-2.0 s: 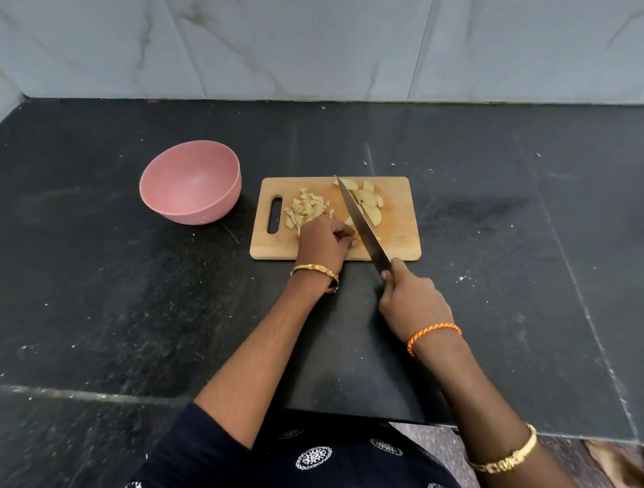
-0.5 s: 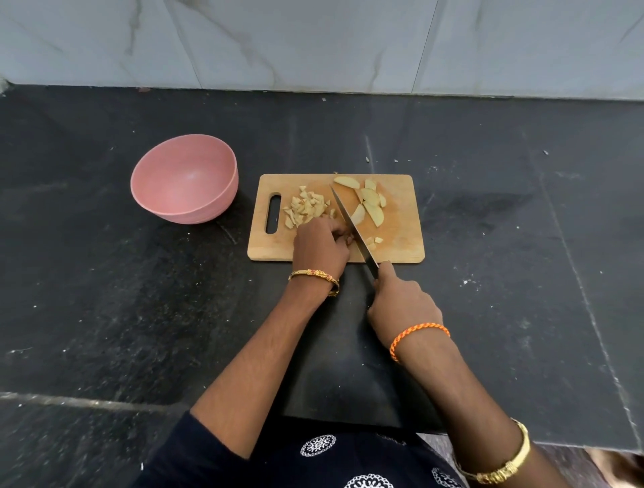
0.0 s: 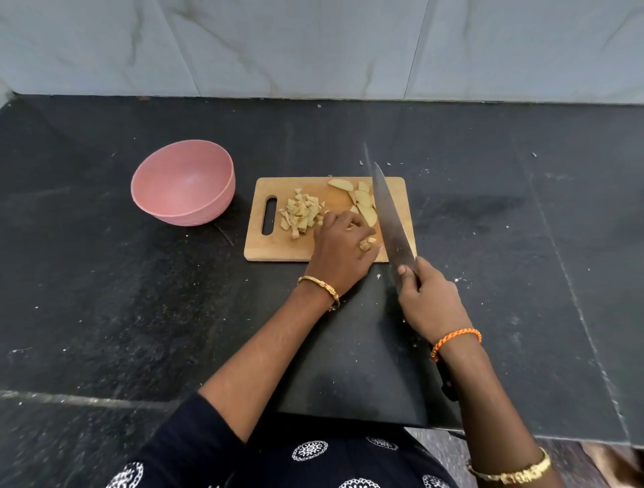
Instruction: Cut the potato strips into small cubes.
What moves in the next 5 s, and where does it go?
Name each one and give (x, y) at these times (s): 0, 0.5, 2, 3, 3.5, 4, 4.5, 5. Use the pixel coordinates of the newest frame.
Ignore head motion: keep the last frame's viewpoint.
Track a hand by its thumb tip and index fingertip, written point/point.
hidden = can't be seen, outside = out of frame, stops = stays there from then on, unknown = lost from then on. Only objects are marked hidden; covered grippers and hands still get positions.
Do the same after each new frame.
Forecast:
large kitchen knife with black handle: (397, 242) (404, 242) (405, 235) (409, 236) (408, 235) (410, 235) (373, 242) (381, 257)
bunch of potato strips: (350, 216) (350, 216) (355, 216) (354, 232) (360, 229) (357, 233) (355, 234) (349, 232)
left hand: (375, 245)/(370, 238) (332, 208)/(335, 194) (356, 218)/(349, 207) (354, 219)/(350, 210) (363, 224)/(350, 221) (357, 223)/(351, 225) (355, 231)/(353, 228) (354, 233)/(347, 224)
right hand: (404, 265)/(402, 279) (408, 259)/(407, 275) (405, 252)/(414, 275) (404, 253)/(404, 267) (403, 251)/(402, 259) (404, 253)/(405, 264) (382, 263)/(384, 277) (394, 282)/(394, 290)

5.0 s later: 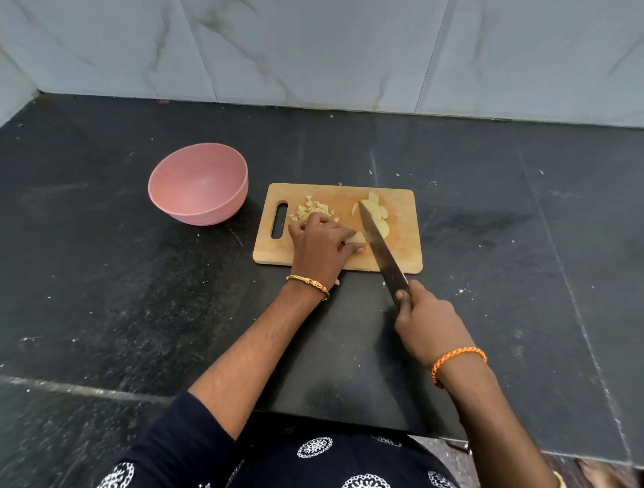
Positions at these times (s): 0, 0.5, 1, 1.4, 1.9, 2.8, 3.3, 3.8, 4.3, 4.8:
large kitchen knife with black handle: (387, 265) (373, 247) (377, 264) (369, 244) (364, 250) (351, 251) (375, 248) (423, 239) (436, 233) (436, 232)
bunch of potato strips: (357, 238) (353, 238) (355, 238) (352, 237) (350, 239) (333, 244) hidden hidden hidden hidden
left hand: (362, 240)/(355, 231) (351, 238)/(349, 231) (351, 235)/(349, 228) (351, 236)/(348, 233) (346, 229)/(346, 226) (312, 225)/(314, 212) (339, 233)/(335, 220) (360, 209)/(387, 203) (384, 216)/(400, 209) (379, 226)/(392, 215)
right hand: (399, 289)/(399, 297) (381, 266)/(384, 279) (389, 292)/(392, 296) (379, 263)/(382, 273) (373, 273)/(377, 280) (367, 283)/(368, 279) (385, 274)/(389, 281) (426, 261)/(429, 277) (435, 254)/(436, 270) (436, 252)/(441, 270)

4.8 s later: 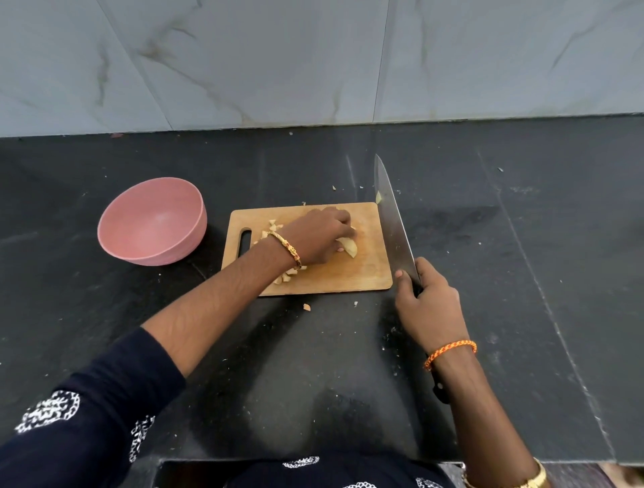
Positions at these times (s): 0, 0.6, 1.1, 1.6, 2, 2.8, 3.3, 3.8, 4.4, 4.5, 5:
large kitchen knife with black handle: (399, 248) (390, 273) (372, 277) (365, 268) (375, 290) (363, 268) (373, 298) (365, 272) (361, 278) (365, 287) (361, 276)
bunch of potato strips: (347, 246) (353, 261) (353, 258) (351, 256) (347, 257) (346, 258) stops
left hand: (345, 244)/(358, 231) (350, 263)/(356, 248) (350, 258)/(351, 242) (351, 258)/(348, 239) (354, 261)/(346, 242) (339, 261)/(337, 246) (338, 262)/(339, 248) (337, 256)/(338, 251) (336, 257)/(337, 251) (336, 257)/(337, 250) (331, 260)/(334, 252)
right hand: (401, 268)/(407, 286) (396, 293)/(396, 305) (380, 298)/(379, 307) (373, 299)/(376, 298) (386, 328)/(389, 325) (372, 293)/(375, 296) (387, 332)/(391, 338) (372, 298)/(375, 305) (366, 305)/(372, 304) (371, 314)/(374, 312) (371, 302)/(376, 309)

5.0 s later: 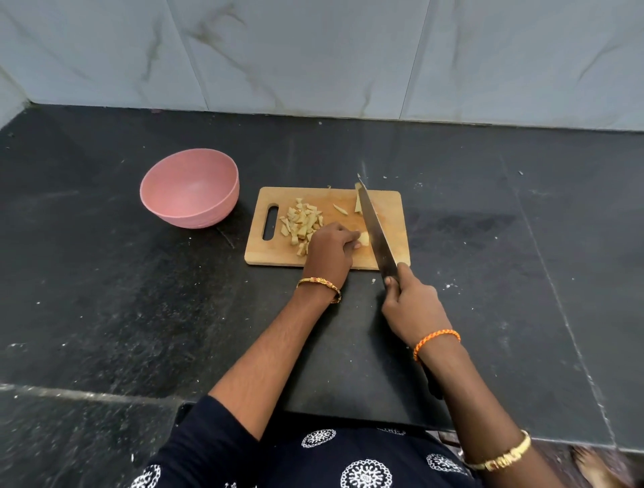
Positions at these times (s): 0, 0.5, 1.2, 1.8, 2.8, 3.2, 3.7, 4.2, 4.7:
large kitchen knife with black handle: (382, 253) (377, 249) (381, 265) (374, 254) (385, 263) (399, 257) (375, 265) (420, 227) (422, 231)
pile of diced potato: (301, 223) (301, 223) (301, 223) (301, 223) (301, 223) (311, 221) (316, 223) (318, 213) (318, 213)
bunch of potato strips: (363, 238) (361, 240) (359, 240) (357, 240) (344, 228) hidden hidden hidden hidden
left hand: (353, 239)/(356, 232) (349, 238)/(354, 231) (348, 237)/(354, 230) (343, 239)/(353, 234) (324, 252)/(358, 235) (295, 236)/(313, 203) (287, 214)/(298, 189) (350, 201)/(373, 198) (366, 201)/(371, 198)
right hand: (389, 278)/(394, 284) (384, 272)/(388, 276) (389, 292)/(391, 299) (385, 281)/(386, 278) (401, 282)/(405, 265) (416, 285)/(414, 271) (393, 285)/(384, 273) (434, 252)/(424, 245) (432, 255)/(421, 247)

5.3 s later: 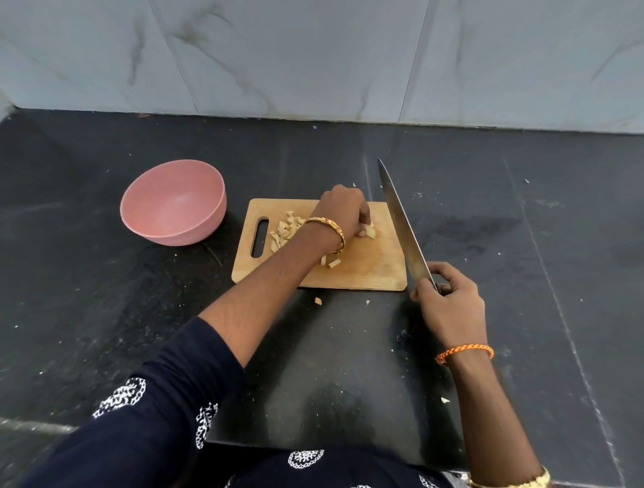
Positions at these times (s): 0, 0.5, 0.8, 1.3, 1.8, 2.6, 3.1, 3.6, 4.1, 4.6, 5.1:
large kitchen knife with black handle: (413, 254) (422, 259) (423, 256) (432, 258) (426, 264) (413, 264) (414, 253) (409, 252) (397, 271) (409, 261) (387, 257)
wooden cutting board: (320, 244) (320, 244) (320, 244) (326, 256) (328, 257) (326, 252) stops
bunch of potato strips: (368, 230) (361, 228) (368, 225) (374, 257) (377, 258) (372, 254) (364, 245) (371, 244) (368, 247) (374, 246) (367, 246)
left hand: (366, 226)/(367, 218) (360, 211)/(359, 201) (365, 227)/(366, 223) (377, 249)/(381, 241) (378, 260)/(376, 249) (369, 249)/(380, 247) (363, 242)/(371, 239) (371, 239)/(363, 242) (361, 242)/(361, 236) (369, 245)/(365, 228) (357, 247)/(361, 211)
right hand: (421, 276)/(410, 270) (431, 286)/(420, 276) (432, 283)/(423, 274) (439, 281)/(431, 277) (420, 287)/(418, 276) (399, 299)/(409, 273) (402, 279)/(413, 253) (401, 277)/(409, 255) (404, 293)/(399, 300) (415, 284)/(410, 294) (395, 278)/(391, 284)

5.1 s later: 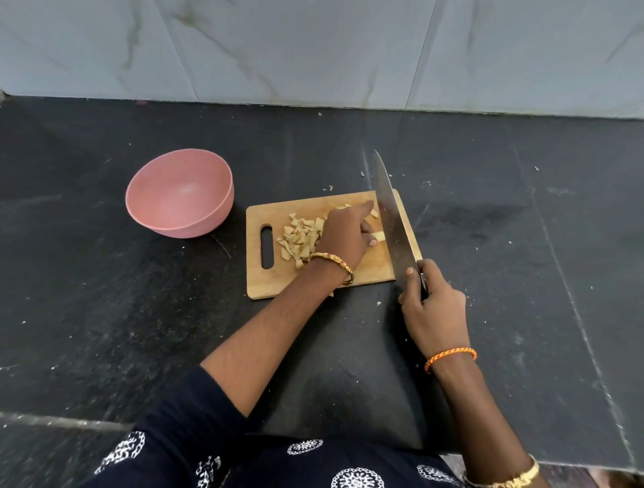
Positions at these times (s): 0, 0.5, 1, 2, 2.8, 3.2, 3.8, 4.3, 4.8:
large kitchen knife with black handle: (401, 248) (391, 251) (408, 268) (404, 286) (391, 264) (426, 275) (409, 258) (378, 277) (382, 269)
pile of diced potato: (302, 239) (302, 239) (302, 239) (302, 239) (302, 239) (302, 239) (302, 239) (314, 250) (327, 253)
left hand: (368, 237)/(372, 201) (368, 238)/(360, 189) (365, 240)/(362, 204) (369, 237)/(355, 204) (367, 236)/(356, 213) (336, 219)/(334, 203) (289, 193)/(296, 189) (276, 207)/(290, 203) (314, 207)/(310, 197)
right hand: (409, 268)/(405, 274) (399, 282)/(401, 276) (418, 291)/(415, 306) (418, 314)/(418, 334) (401, 286)/(400, 299) (438, 302)/(441, 323) (422, 288)/(420, 284) (398, 308)/(384, 270) (405, 314)/(395, 280)

